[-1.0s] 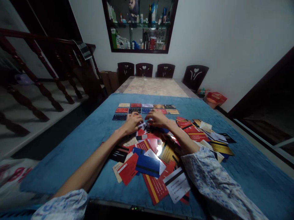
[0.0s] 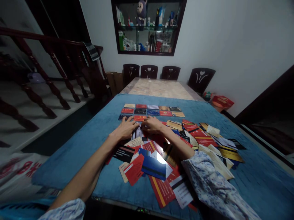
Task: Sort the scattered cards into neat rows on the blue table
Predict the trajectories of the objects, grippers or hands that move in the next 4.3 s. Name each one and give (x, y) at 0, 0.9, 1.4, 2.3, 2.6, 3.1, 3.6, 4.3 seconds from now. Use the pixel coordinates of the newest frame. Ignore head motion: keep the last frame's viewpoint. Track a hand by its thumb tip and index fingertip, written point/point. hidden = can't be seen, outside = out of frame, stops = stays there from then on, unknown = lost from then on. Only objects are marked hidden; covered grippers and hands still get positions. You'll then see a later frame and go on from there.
left hand: (130, 131)/(139, 128) (129, 130)/(133, 128) (129, 126)/(130, 129) (128, 124)/(132, 124) (128, 123)/(130, 123) (131, 124)/(132, 124) (130, 122)/(131, 120) (128, 125)/(132, 121)
right hand: (144, 129)/(142, 128) (139, 130)/(138, 128) (139, 127)/(137, 125) (142, 125)/(141, 126) (142, 125)/(141, 126) (140, 123)/(139, 122) (140, 120)/(138, 119) (139, 124)/(136, 120)

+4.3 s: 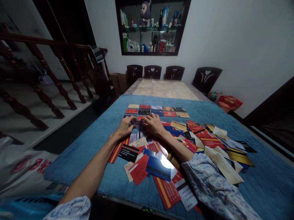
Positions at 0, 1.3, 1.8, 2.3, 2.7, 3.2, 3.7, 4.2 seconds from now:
white card with dark stripe: (138, 123) (141, 121) (150, 112) (157, 105) (159, 104) (158, 104) stops
left hand: (133, 125)/(137, 121) (136, 126)/(138, 119) (144, 117)/(146, 111) (150, 109)/(151, 106) (152, 107)/(154, 105) (152, 108)/(154, 107) (151, 109)/(152, 109) (151, 109)/(152, 109)
right hand: (143, 124)/(141, 121) (147, 126)/(144, 117) (155, 117)/(154, 110) (161, 109)/(160, 104) (162, 108)/(161, 105) (162, 109)/(161, 107) stops

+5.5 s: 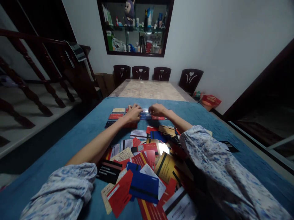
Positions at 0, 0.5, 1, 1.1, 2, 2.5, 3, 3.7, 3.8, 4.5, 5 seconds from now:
gold card with black stripe: (167, 130) (167, 130) (167, 130) (163, 129) (166, 130) (166, 128) (167, 126) (170, 121) (170, 122) (167, 127) (165, 126)
left hand: (139, 116)/(143, 114) (143, 123)/(147, 119) (156, 129)/(159, 127) (158, 130)/(161, 129) (161, 131)/(162, 133) (158, 126)/(161, 128) (156, 123)/(161, 124) (158, 124)/(161, 126) (157, 123)/(161, 124) (159, 125)/(162, 125) (156, 126)/(161, 121)
right hand: (152, 114)/(148, 113) (156, 121)/(152, 121) (166, 129)/(165, 126) (168, 131)/(166, 126) (173, 134)/(167, 131) (173, 128)/(170, 128) (171, 129)/(170, 130) (171, 121)/(168, 119) (170, 121)/(168, 119) (165, 125)/(165, 123) (171, 127)/(167, 122)

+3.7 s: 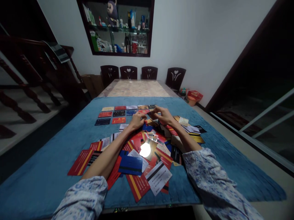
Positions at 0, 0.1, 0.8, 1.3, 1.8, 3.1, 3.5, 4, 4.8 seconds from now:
gold card with black stripe: (152, 114) (153, 114) (150, 119) (149, 119) (149, 118) (155, 110) stops
left hand: (144, 118)/(147, 119) (143, 117)/(147, 118) (145, 118)/(147, 118) (142, 120)/(146, 115) (141, 121)/(145, 115) (149, 116)/(151, 110) (151, 112)/(152, 110) (151, 113)/(152, 110) (150, 113)/(150, 112)
right hand: (154, 114)/(152, 113) (153, 114)/(152, 113) (149, 118)/(149, 117) (155, 119)/(151, 115) (154, 122)/(151, 114) (160, 115)/(157, 109) (161, 112)/(160, 110) (161, 111)/(159, 109) (160, 112)/(158, 110)

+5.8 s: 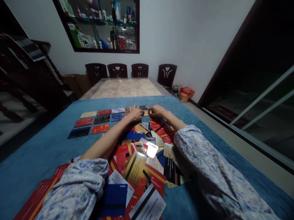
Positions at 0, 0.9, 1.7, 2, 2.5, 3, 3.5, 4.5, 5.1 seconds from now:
white card with dark stripe: hidden hidden (88, 159) (88, 159) (77, 160) (68, 162) (64, 162) (58, 161) (68, 156)
left hand: (142, 117)/(144, 115) (137, 118)/(141, 117) (114, 133)/(119, 133) (105, 138)/(110, 138) (100, 143)/(107, 140) (100, 145)/(105, 142) (95, 143)/(100, 144) (89, 142)/(98, 135) (92, 143)/(98, 133)
right hand: (151, 115)/(149, 114) (148, 117)/(145, 117) (122, 131)/(121, 131) (111, 136)/(111, 136) (115, 142)/(112, 139) (112, 143)/(109, 140) (106, 141)/(105, 139) (108, 136)/(105, 130) (111, 138)/(105, 131)

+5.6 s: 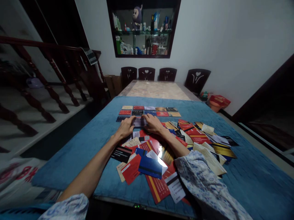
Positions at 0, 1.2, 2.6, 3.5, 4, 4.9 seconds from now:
white card with dark stripe: (139, 122) (147, 113) (150, 106) stops
left hand: (133, 126)/(137, 118) (142, 119)/(144, 113) (146, 110)/(147, 109) (146, 110)/(147, 110) (146, 109)/(148, 108) (144, 115)/(148, 114)
right hand: (145, 126)/(141, 118) (152, 118)/(150, 113) (155, 109)/(152, 105) (155, 110)/(153, 109) (156, 109)/(153, 106) (158, 112)/(155, 112)

